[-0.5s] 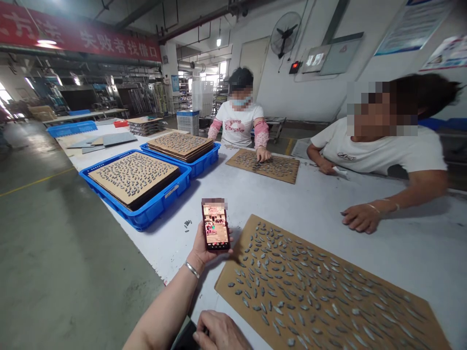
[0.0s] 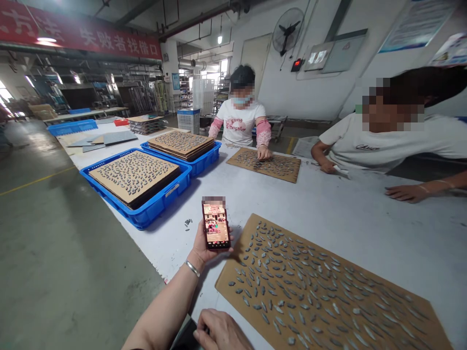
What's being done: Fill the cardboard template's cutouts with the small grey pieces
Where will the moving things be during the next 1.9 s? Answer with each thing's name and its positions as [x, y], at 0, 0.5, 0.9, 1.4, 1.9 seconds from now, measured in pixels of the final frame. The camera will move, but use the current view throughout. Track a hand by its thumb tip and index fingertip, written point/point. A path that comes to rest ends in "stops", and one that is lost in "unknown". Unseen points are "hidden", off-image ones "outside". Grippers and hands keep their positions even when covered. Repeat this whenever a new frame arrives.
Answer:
black smartphone with lit screen: [216, 224] [216, 224] [217, 223] [216, 223] [197, 209]
left hand: [206, 218]/[225, 224] [206, 218]/[225, 223] [206, 217]/[225, 223] [207, 218]/[225, 221] [193, 204]/[204, 203]
right hand: [202, 336]/[199, 336] [202, 337]/[199, 338] [202, 336]/[200, 338] [199, 333]/[200, 334] [187, 307]/[191, 304]

